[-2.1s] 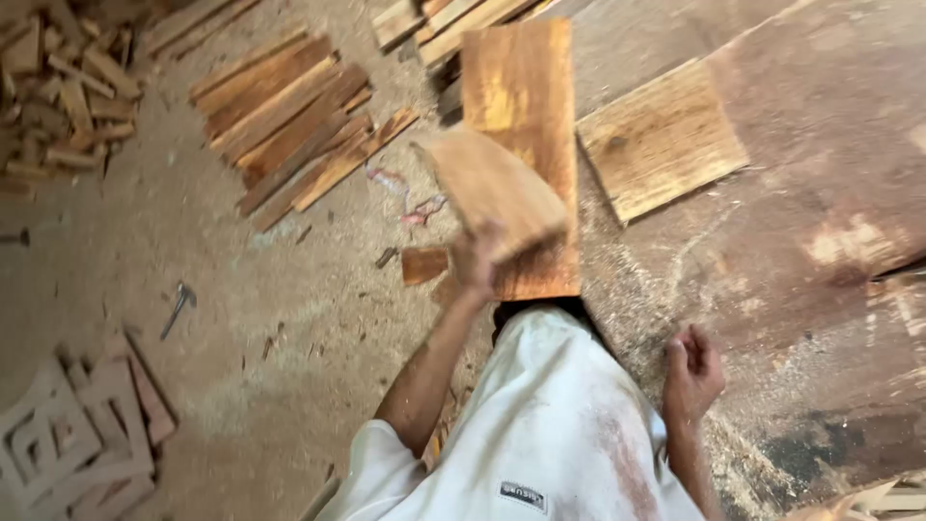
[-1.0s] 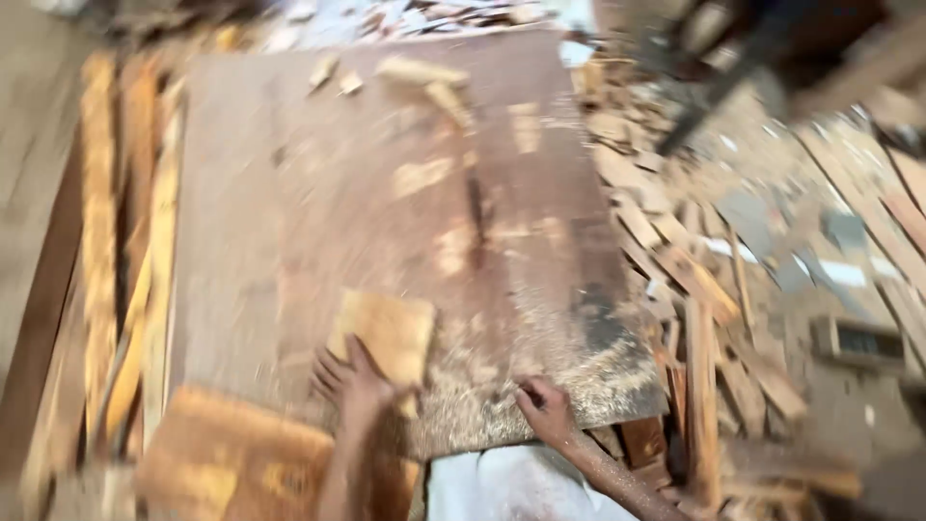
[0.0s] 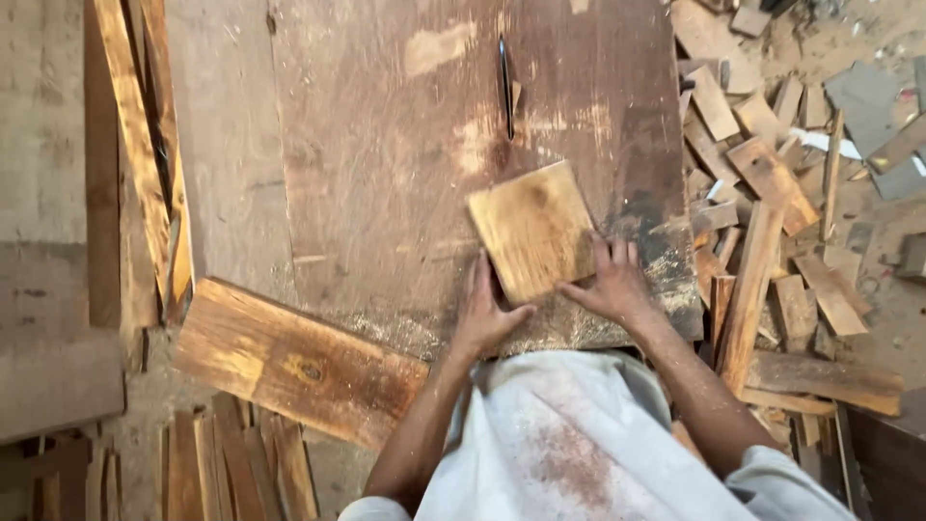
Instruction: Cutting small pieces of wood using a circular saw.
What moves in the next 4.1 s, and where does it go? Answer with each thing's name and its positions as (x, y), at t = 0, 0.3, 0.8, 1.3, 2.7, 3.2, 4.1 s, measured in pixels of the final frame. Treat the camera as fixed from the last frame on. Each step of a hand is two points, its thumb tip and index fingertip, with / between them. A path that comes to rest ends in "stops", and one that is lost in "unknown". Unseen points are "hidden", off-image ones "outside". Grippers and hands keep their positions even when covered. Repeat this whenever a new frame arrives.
square light wooden board with a knot: (534, 232) (537, 204) (542, 185) (539, 168) (541, 138) (539, 132) (537, 122)
left hand: (529, 313)/(477, 254) (495, 276)/(488, 241) (489, 245)/(489, 212) (489, 231)/(489, 200) (484, 204)/(484, 173) (480, 186)/(475, 162) (477, 175)/(488, 162)
right hand: (559, 290)/(593, 232) (552, 284)/(574, 220) (557, 255)/(579, 202) (560, 236)/(579, 186) (553, 206)/(579, 155) (551, 199)/(577, 147) (549, 187)/(571, 138)

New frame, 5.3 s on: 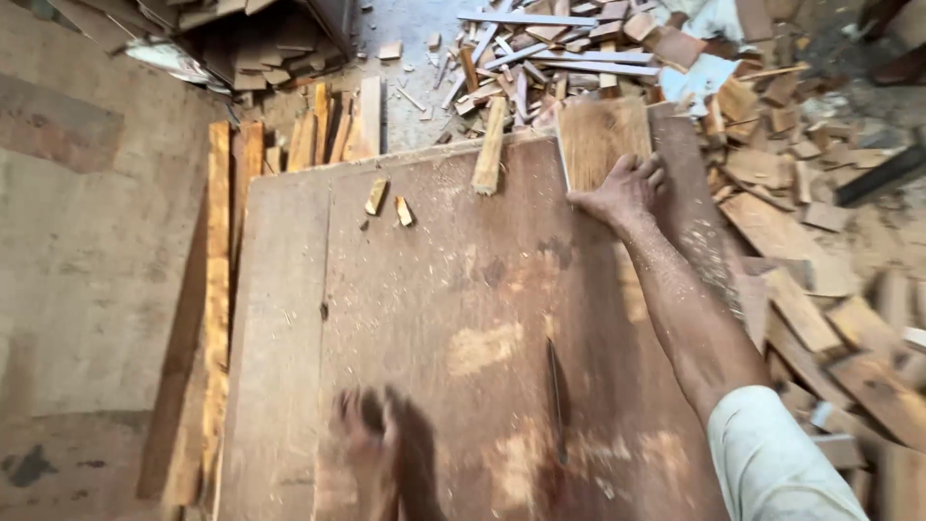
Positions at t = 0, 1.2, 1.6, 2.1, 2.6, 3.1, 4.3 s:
square light wooden board with a knot: (605, 146) (568, 409) (566, 393) (570, 379) (566, 365) (565, 378) (552, 321)
left hand: (386, 405)/(353, 393) (534, 488)/(532, 453) (522, 461)/(511, 442) (417, 507)/(392, 499) (422, 496)/(397, 489) (420, 493)/(394, 487) (423, 508)/(398, 494)
right hand: (570, 197)/(635, 154) (585, 498)/(589, 427) (578, 473)/(586, 408) (575, 456)/(589, 395) (564, 443)/(584, 382) (574, 456)/(582, 399) (551, 391)/(567, 345)

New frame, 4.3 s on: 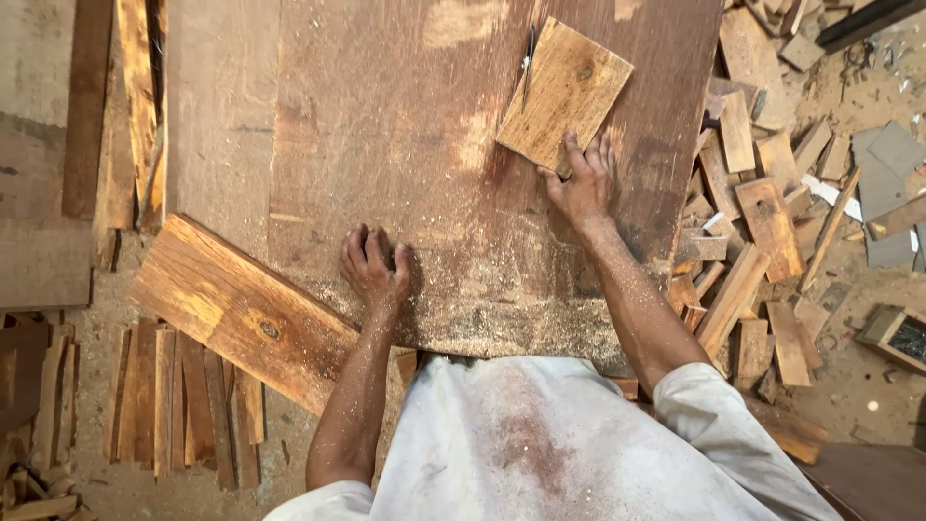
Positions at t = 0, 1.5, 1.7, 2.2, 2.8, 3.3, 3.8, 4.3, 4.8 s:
square light wooden board with a knot: (564, 97) (564, 118) (565, 108) (570, 108) (572, 93) (567, 174) (483, 255) (470, 232) (456, 74)
thin triangular wood offcut: hidden (521, 88) (521, 88) (521, 88) (521, 88) (521, 88) (521, 88) (521, 88) outside
left hand: (398, 247)/(376, 231) (398, 242)/(369, 227) (400, 239)/(370, 228) (399, 239)/(371, 224) (404, 237)/(374, 221) (405, 243)/(374, 228) (476, 348)/(490, 253) (457, 311)/(485, 204) (452, 155)/(465, 41)
right hand: (540, 172)/(572, 126) (541, 196)/(565, 155) (542, 188)/(566, 148) (551, 182)/(567, 149) (546, 171)/(568, 137) (560, 254)/(571, 228) (512, 316)/(510, 294) (489, 300)/(497, 267) (486, 314)/(499, 288)

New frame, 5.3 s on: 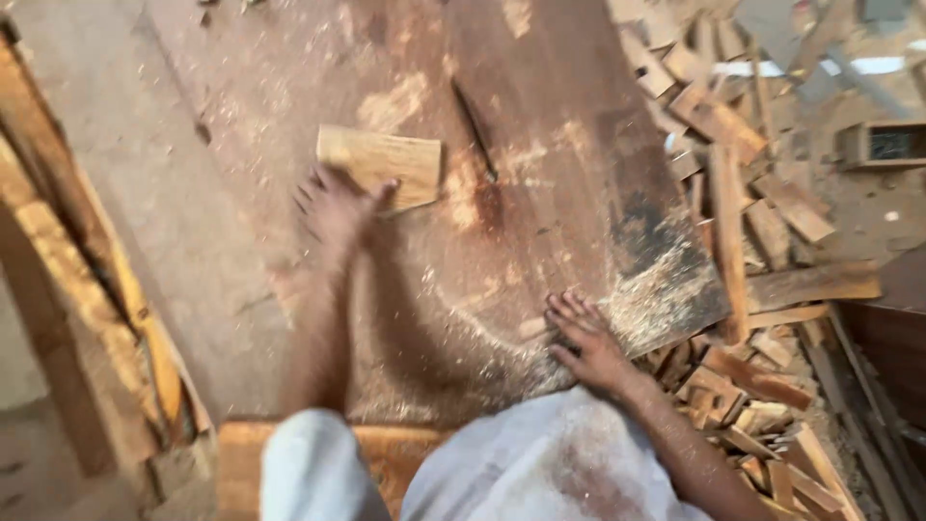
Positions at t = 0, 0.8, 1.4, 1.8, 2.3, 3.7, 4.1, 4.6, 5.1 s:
square light wooden board with a knot: (380, 168) (461, 226) (459, 212) (455, 200) (458, 207) (455, 193) stops
left hand: (392, 187)/(313, 162) (446, 300)/(431, 222) (444, 280)/(432, 205) (440, 267)/(427, 195) (442, 278)/(429, 202) (447, 268)/(424, 188) (448, 266)/(423, 188) (452, 266)/(422, 190) (460, 263)/(430, 191)
right hand: (553, 348)/(548, 310) (478, 313)/(488, 271) (477, 287)/(488, 248) (475, 273)/(483, 236) (475, 284)/(485, 247) (476, 262)/(484, 230) (480, 259)/(484, 228) (483, 262)/(485, 227) (513, 252)/(494, 225)

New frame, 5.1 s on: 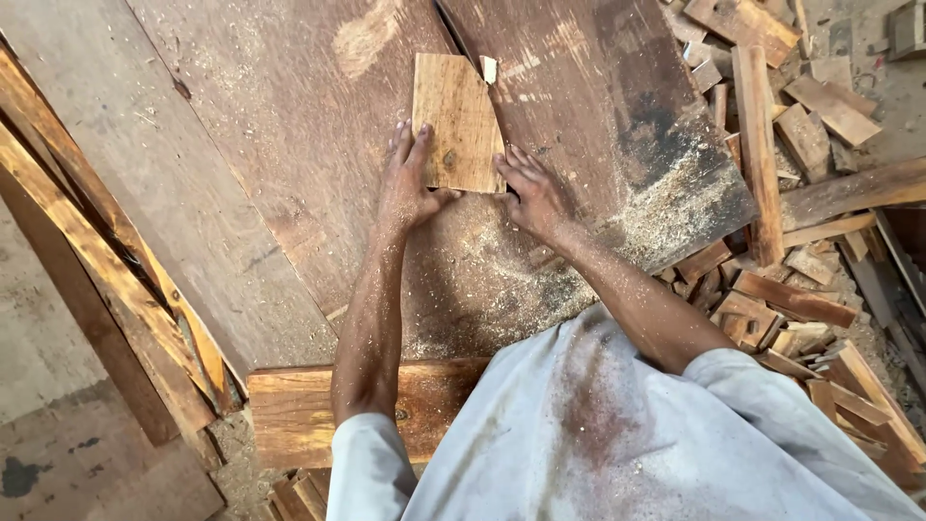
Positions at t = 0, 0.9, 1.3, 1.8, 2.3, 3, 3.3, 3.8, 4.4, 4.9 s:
square light wooden board with a knot: (456, 126) (450, 116) (444, 100) (433, 95) (421, 81) (426, 80) (415, 60) (449, 170) (450, 395) outside
left hand: (461, 200)/(422, 124) (473, 188)/(415, 115) (472, 173)/(407, 101) (473, 167)/(403, 98) (465, 149)/(390, 91) (471, 148)/(396, 89) (464, 122)/(383, 73) (502, 218)/(432, 185) (469, 418)/(449, 417) outside
right hand: (517, 185)/(494, 156) (501, 164)/(495, 155) (499, 151)/(501, 153) (513, 209)/(512, 184) (524, 230)/(517, 213) (526, 227)/(521, 207) (528, 231)/(524, 211) (528, 215)/(547, 161) (483, 353)/(456, 326) (526, 396)/(505, 390)

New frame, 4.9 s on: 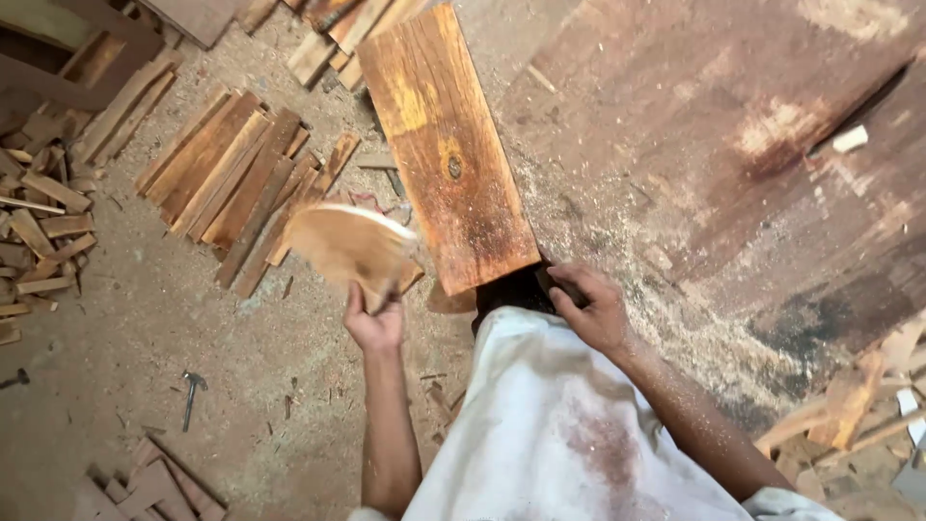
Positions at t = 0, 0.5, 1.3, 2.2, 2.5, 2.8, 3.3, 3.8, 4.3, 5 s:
square light wooden board with a knot: (352, 249) (404, 235) hidden hidden hidden hidden hidden hidden hidden hidden
long orange-brown wooden plank: (447, 151) (496, 163) (688, 139) (748, 82) (756, 78) (754, 76) (755, 71) (707, 122) (713, 120) (752, 88)
left hand: (355, 283)/(364, 264) (532, 271)/(518, 262) (669, 206)/(706, 140) (725, 154)/(766, 90) (735, 144)/(772, 82) (734, 142)/(778, 75) (718, 154)/(775, 78) (745, 148)/(764, 59) (694, 208)/(752, 132) (738, 176)/(793, 100)
right hand: (556, 291)/(555, 269) (575, 290)/(616, 262) (728, 275)/(765, 253) (785, 245)/(812, 217) (795, 242)/(821, 212) (791, 246)/(816, 210) (782, 230)/(807, 213) (734, 259)/(783, 234) (737, 263)/(789, 238) (773, 237)/(820, 211)

